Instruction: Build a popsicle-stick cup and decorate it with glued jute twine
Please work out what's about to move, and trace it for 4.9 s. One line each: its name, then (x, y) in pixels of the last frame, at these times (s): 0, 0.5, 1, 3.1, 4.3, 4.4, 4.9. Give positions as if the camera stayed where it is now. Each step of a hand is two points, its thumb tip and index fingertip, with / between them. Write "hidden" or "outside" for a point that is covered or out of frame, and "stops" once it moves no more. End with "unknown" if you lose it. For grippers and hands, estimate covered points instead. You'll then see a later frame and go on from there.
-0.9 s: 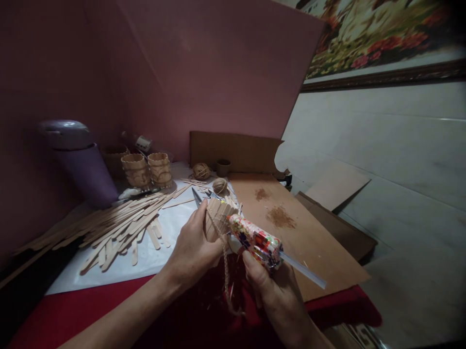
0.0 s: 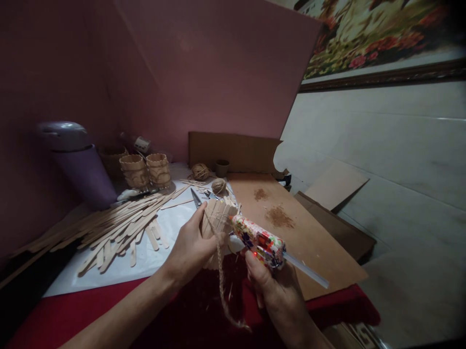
popsicle-stick cup: (218, 227) (218, 230) (219, 234) (211, 225) (210, 212) (210, 212) (212, 217)
floral hot glue gun: (259, 242) (262, 241) (264, 240) hidden (264, 209) stops
length of braided jute twine: (220, 260) (208, 261) (202, 265) (178, 258) (211, 213) (211, 212) (218, 216)
left hand: (230, 229)/(219, 202) (225, 227)/(225, 210) (224, 227)/(226, 215) (212, 215)/(219, 204) (216, 224)/(197, 186) (215, 225)/(197, 185) (220, 225)/(197, 189)
right hand: (248, 251)/(236, 252) (249, 250)/(241, 266) (250, 249)/(243, 269) unknown

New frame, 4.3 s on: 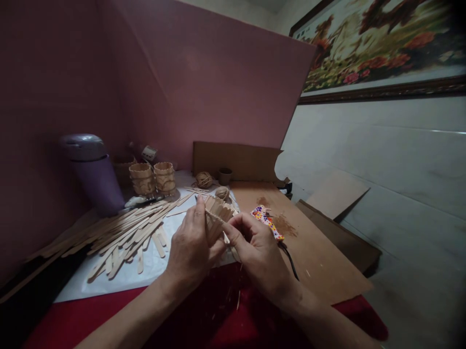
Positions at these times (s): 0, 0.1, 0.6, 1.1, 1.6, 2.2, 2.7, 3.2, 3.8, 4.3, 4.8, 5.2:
popsicle-stick cup: (217, 219) (217, 219) (220, 224) (221, 228) (222, 234) (225, 238) (226, 240) (228, 242) (229, 244) (226, 241) (222, 240) (220, 239)
length of braided jute twine: (218, 220) (219, 219) (226, 223) (228, 223) (231, 222) (235, 222) (235, 220) (236, 221) (235, 224) (231, 230) stops
left hand: (222, 231)/(204, 194) (222, 232)/(205, 194) (227, 232)/(205, 197) (234, 233)/(213, 199) (230, 231)/(217, 204) (230, 237)/(224, 212) (225, 231)/(230, 215) (226, 233)/(235, 219) (223, 221)/(233, 209) (230, 230)/(222, 205) (226, 225)/(226, 215) (222, 221)/(223, 219)
right hand: (225, 224)/(224, 236) (226, 224)/(226, 236) (236, 227)/(234, 239) (238, 225)/(236, 234) (246, 227)/(244, 236) (248, 225)/(247, 235) (248, 223)/(246, 234) (247, 220)/(251, 235) (246, 222)/(249, 236) (243, 229)/(243, 240) (240, 234)/(236, 240) (238, 233)/(237, 235)

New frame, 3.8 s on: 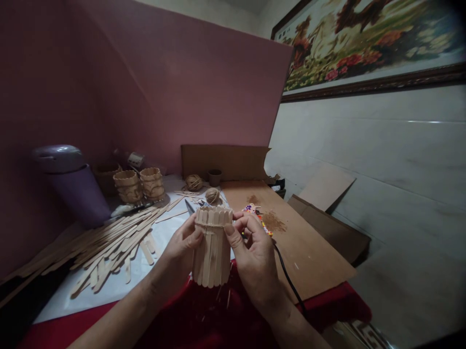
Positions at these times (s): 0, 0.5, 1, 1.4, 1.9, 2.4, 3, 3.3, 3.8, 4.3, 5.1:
popsicle-stick cup: (212, 246) (210, 243) (206, 243) stops
floral hot glue gun: (255, 214) (255, 214) (255, 214) (255, 214) (255, 214) (251, 214) (259, 233) (251, 241) (250, 239) (246, 249) (248, 249)
length of braided jute twine: (218, 226) (215, 232) (215, 232) (215, 230) (214, 237) (216, 235) (217, 234) (215, 229) (214, 234) (216, 238) (217, 237)
left hand: (205, 224)/(217, 211) (213, 232)/(207, 208) (209, 228)/(211, 217) (206, 224)/(208, 221) (208, 226)/(209, 219) (208, 227)/(207, 218) (208, 228)/(210, 218) stops
right hand: (228, 223)/(232, 236) (226, 231)/(226, 241) (223, 236)/(220, 241) (221, 235)/(220, 237) (232, 230)/(228, 237) (251, 218)/(252, 215) (249, 245)/(250, 277) (242, 256)/(237, 263) (239, 249)/(225, 262) (235, 263)/(225, 251) (235, 261)/(227, 258)

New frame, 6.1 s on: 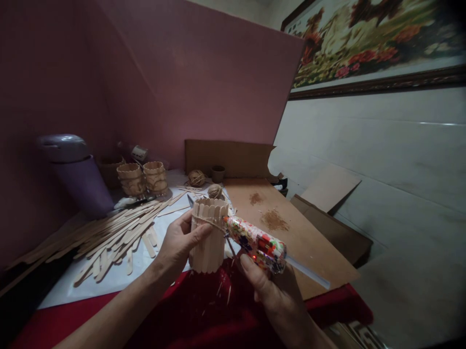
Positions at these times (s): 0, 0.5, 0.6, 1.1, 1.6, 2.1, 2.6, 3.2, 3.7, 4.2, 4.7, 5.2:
floral hot glue gun: (257, 245) (262, 245) (261, 245) (258, 245) (260, 246) (263, 246) (264, 245) (265, 242) (266, 239) (269, 203) (267, 214) (267, 214)
length of braided jute twine: (221, 230) (222, 229) (221, 228) (220, 229) (220, 231) (220, 230) (220, 231) (220, 232) (217, 226) (213, 225) (219, 227) (219, 227)
left hand: (212, 224)/(214, 211) (207, 220)/(211, 216) (206, 219)/(211, 217) (205, 221)/(212, 216) (204, 221)/(212, 216) (203, 220)/(213, 218) (204, 220)/(214, 220) (202, 221)/(216, 220) (191, 217)/(214, 218) (191, 209)/(216, 214) (209, 221)/(212, 222) (219, 236)/(220, 222)
right hand: (242, 254)/(234, 269) (246, 257)/(239, 268) (246, 257)/(238, 267) (244, 258)/(236, 257) (245, 257)/(235, 249) (246, 257)/(235, 253) (247, 259)/(235, 257) (250, 254)/(239, 257) (250, 249)/(247, 275) (262, 208)/(263, 210) (225, 235)/(231, 233) (227, 229)/(230, 240)

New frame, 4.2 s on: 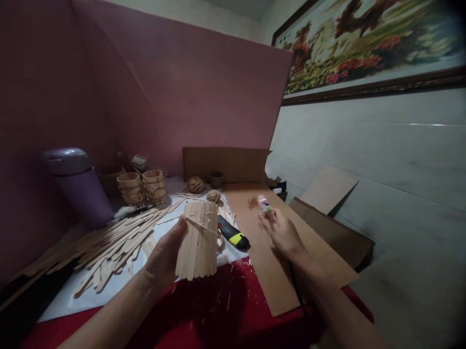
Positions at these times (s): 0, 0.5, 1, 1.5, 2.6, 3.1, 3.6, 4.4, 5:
popsicle-stick cup: (198, 240) (206, 243) (210, 248) (211, 250) (209, 252) (209, 254) (211, 248) (208, 250) (206, 252)
floral hot glue gun: (265, 207) (259, 221) stops
length of braided jute twine: (210, 232) (216, 234) (216, 233) (220, 233) (222, 231) (221, 232) (217, 229) (215, 231) (213, 240)
left hand: (189, 216)/(213, 221) (206, 227)/(210, 228) (217, 242)/(218, 228) (215, 242)/(217, 227) (207, 240)/(218, 224) (203, 246)/(219, 227) (199, 233)/(211, 219) (208, 237)/(217, 219) (202, 233)/(213, 221)
right hand: (259, 213)/(261, 214) (222, 240)/(228, 239) (224, 235)/(227, 245) (229, 234)/(230, 242) (237, 229)/(238, 239) (236, 227)/(233, 236) (227, 225)/(227, 234) (225, 231)/(225, 235) (224, 238)/(225, 238)

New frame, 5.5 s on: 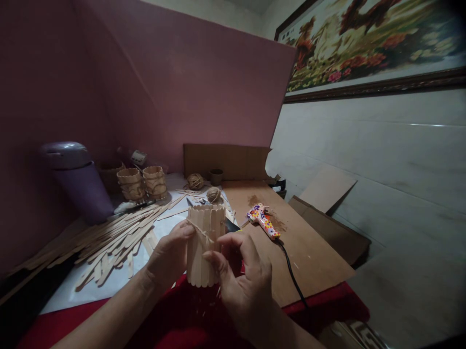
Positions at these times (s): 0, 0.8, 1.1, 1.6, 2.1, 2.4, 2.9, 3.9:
floral hot glue gun: (262, 219) (262, 219) (262, 219) (262, 219) (262, 219) (259, 216) (256, 225) (244, 259)
length of braided jute twine: (208, 238) (219, 231) (223, 225) (222, 225) (207, 237) (212, 229) stops
left hand: (198, 227)/(213, 214) (206, 232)/(217, 221) (215, 234)/(219, 218) (216, 233)/(218, 222) (215, 232)/(210, 220) (216, 233)/(209, 215) (216, 236)/(209, 213) (218, 244)/(213, 212)
right hand: (210, 250)/(218, 248) (227, 233)/(228, 244) (233, 226)/(235, 236) (232, 226)/(234, 236) (214, 260)/(213, 262) (256, 225)/(262, 222) unknown

